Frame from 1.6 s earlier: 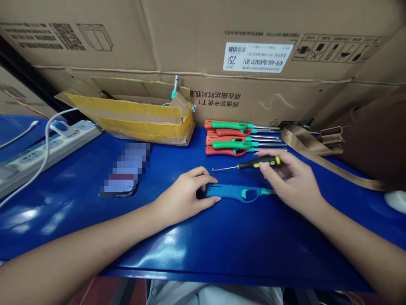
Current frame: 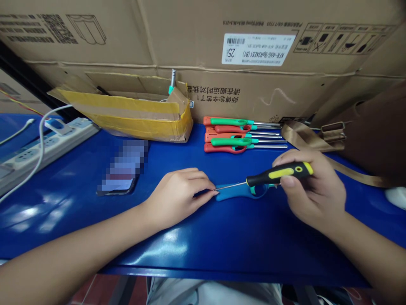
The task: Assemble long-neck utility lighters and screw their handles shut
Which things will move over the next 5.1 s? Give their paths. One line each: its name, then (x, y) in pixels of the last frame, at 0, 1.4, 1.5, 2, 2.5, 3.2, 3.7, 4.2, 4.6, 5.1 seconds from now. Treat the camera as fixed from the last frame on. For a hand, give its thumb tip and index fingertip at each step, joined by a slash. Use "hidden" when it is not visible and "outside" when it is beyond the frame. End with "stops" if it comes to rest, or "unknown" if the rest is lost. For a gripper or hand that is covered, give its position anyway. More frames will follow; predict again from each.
black and yellow screwdriver: (265, 178) (270, 186) (270, 186) (269, 188) (269, 189) (272, 193) (272, 193) (272, 197) (270, 192) (268, 192)
left hand: (216, 192)/(215, 194) (232, 216)/(235, 194) (232, 216)/(235, 193) (232, 215)/(235, 194) (233, 216)/(235, 193) (233, 218)/(235, 194) (232, 218)/(234, 195) (232, 217)/(235, 194) stops
right hand: (276, 176)/(277, 165) (280, 185)/(276, 173) (283, 187)/(277, 173) (279, 192)/(275, 177) (276, 197)/(275, 178) (274, 206)/(279, 183) (275, 203)/(279, 185) (274, 206)/(277, 186) (280, 203)/(282, 169) (277, 201)/(278, 163)

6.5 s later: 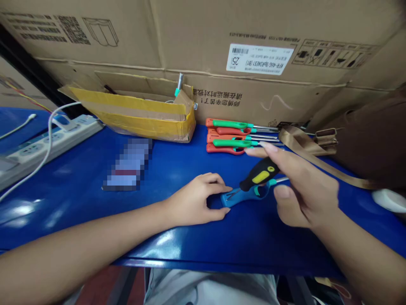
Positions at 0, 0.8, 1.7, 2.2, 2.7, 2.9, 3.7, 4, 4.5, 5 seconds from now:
black and yellow screwdriver: (252, 179) (251, 179) (255, 185) (259, 185) (256, 183) (257, 187) (254, 181) (257, 187) (255, 188) (253, 183)
blue long-neck utility lighter: (252, 192) (246, 197) (239, 196) (239, 195) (241, 196) (238, 196) (246, 196) (238, 197) (236, 197) (242, 197)
right hand: (259, 187)/(264, 148) (259, 188)/(255, 145) (253, 191)/(251, 169) (264, 193)/(257, 156) (272, 189)/(257, 158) (260, 195)/(250, 165) (265, 190)/(252, 152) (253, 198)/(245, 171) (261, 200)/(242, 168) (263, 190)/(246, 154)

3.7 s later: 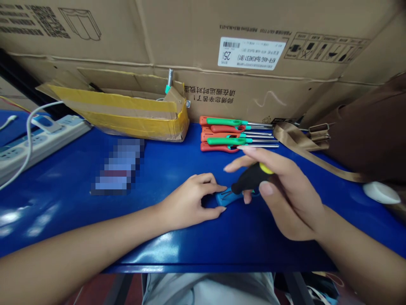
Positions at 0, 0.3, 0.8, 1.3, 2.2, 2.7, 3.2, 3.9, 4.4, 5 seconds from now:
black and yellow screwdriver: (245, 181) (248, 188) (246, 188) (243, 184) (248, 187) (245, 183) (242, 193) (243, 187) (241, 183) (242, 188)
blue long-neck utility lighter: (240, 195) (232, 196) (230, 197) (236, 196) (231, 195) (240, 195) (228, 196) (230, 196) (237, 196) (230, 196)
right hand: (257, 190)/(241, 151) (244, 198)/(235, 171) (252, 200)/(232, 168) (254, 190)/(235, 153) (246, 196)/(240, 171) (257, 187)/(241, 153) (259, 205)/(231, 178) (252, 204)/(235, 168) (256, 188)/(235, 166) (249, 196)/(235, 171)

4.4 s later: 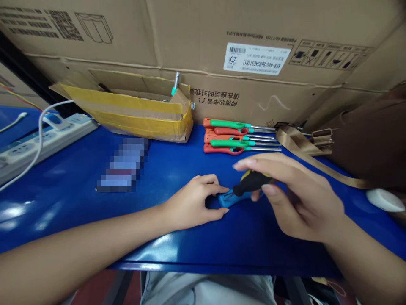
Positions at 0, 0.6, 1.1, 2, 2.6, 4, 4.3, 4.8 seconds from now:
blue long-neck utility lighter: (240, 197) (232, 197) (233, 197) (233, 197) (231, 196) (233, 194) (231, 196) (255, 190)
right hand: (260, 190)/(240, 167) (253, 197)/(240, 173) (259, 192)/(241, 169) (247, 189)/(245, 167) (255, 195)/(239, 175) (242, 199)/(243, 182) (259, 189)/(244, 182) (237, 186)/(244, 161)

